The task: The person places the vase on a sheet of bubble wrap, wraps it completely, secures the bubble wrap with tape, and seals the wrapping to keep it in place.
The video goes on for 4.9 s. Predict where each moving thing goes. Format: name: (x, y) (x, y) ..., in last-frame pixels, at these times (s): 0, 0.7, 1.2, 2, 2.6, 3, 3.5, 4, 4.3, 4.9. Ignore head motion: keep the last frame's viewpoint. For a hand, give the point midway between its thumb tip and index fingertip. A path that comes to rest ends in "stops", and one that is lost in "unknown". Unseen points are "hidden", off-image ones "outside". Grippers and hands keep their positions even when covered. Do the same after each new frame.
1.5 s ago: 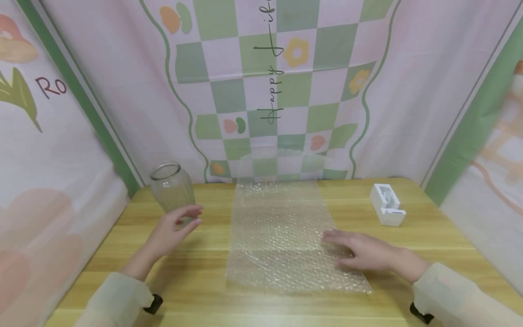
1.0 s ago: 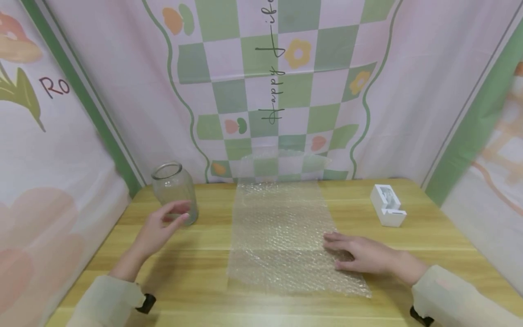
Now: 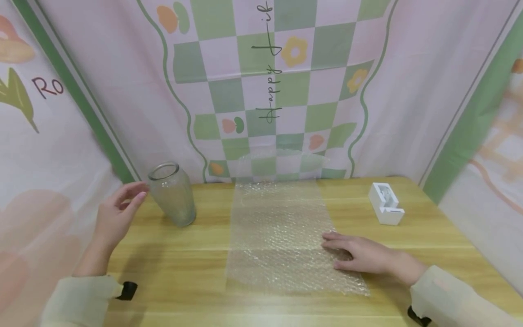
clear ribbed glass vase: (173, 194) (173, 194) (173, 194) (174, 194) (174, 195) (173, 196) (175, 198) (178, 201) (180, 204) (184, 204)
left hand: (156, 188) (164, 178) (171, 173) (176, 170) (177, 172) (176, 173) (176, 174) (178, 176) (180, 179) (184, 179)

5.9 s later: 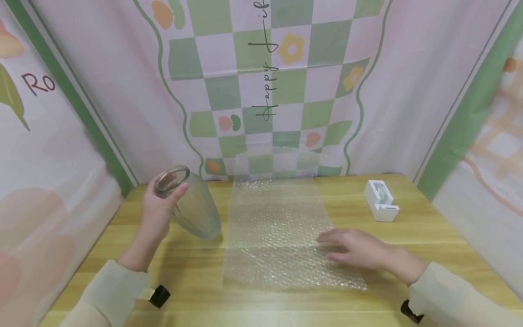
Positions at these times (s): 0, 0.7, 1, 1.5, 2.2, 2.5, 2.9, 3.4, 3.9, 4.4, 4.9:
clear ribbed glass vase: (191, 203) (204, 209) (211, 214) (226, 220) (246, 228) (255, 232) (263, 237) (270, 240) (283, 242) (286, 248) (288, 247)
left hand: (189, 178) (198, 182) (204, 186) (216, 189) (232, 197) (239, 201) (245, 206) (253, 214) (260, 230) (263, 240) (268, 240)
right hand: (332, 248) (317, 250) (312, 249) (302, 250) (293, 244) (293, 244) (296, 249) (306, 249) (321, 244) stops

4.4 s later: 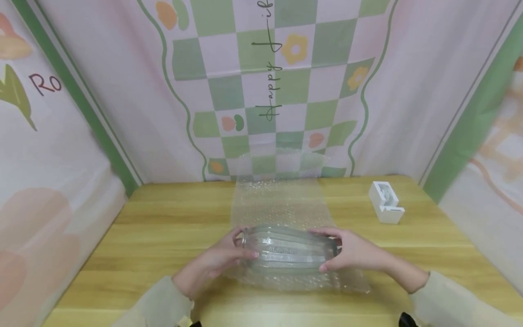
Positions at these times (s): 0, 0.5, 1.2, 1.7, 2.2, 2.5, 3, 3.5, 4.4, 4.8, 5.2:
left hand: (266, 241) (270, 241) (272, 245) (273, 246) (278, 239) (288, 246) (294, 253) (297, 253) (296, 250) (297, 256) (294, 260)
right hand: (325, 248) (327, 245) (329, 246) (327, 249) (325, 253) (324, 252) (325, 257) (327, 262) (321, 253) stops

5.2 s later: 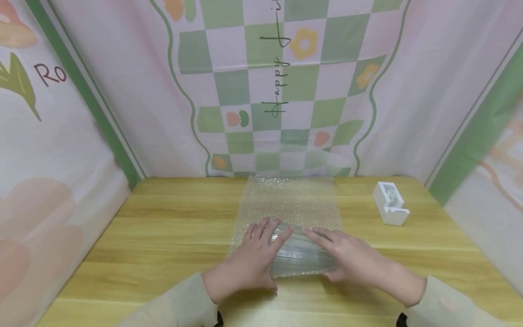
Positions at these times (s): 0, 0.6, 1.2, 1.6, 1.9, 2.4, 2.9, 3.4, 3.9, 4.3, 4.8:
left hand: (297, 259) (295, 249) (296, 250) (296, 251) (296, 250) stops

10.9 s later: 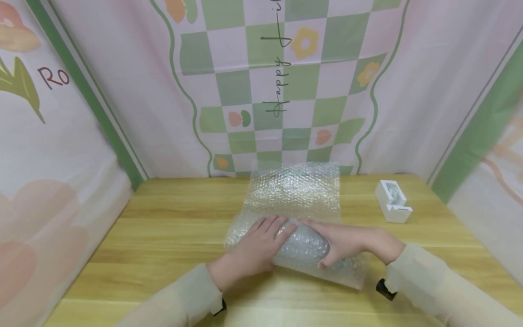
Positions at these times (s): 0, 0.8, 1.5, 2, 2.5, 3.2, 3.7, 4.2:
right hand: (319, 241) (319, 242) (320, 236) (319, 244) (322, 241) (322, 241) (323, 246) (323, 251)

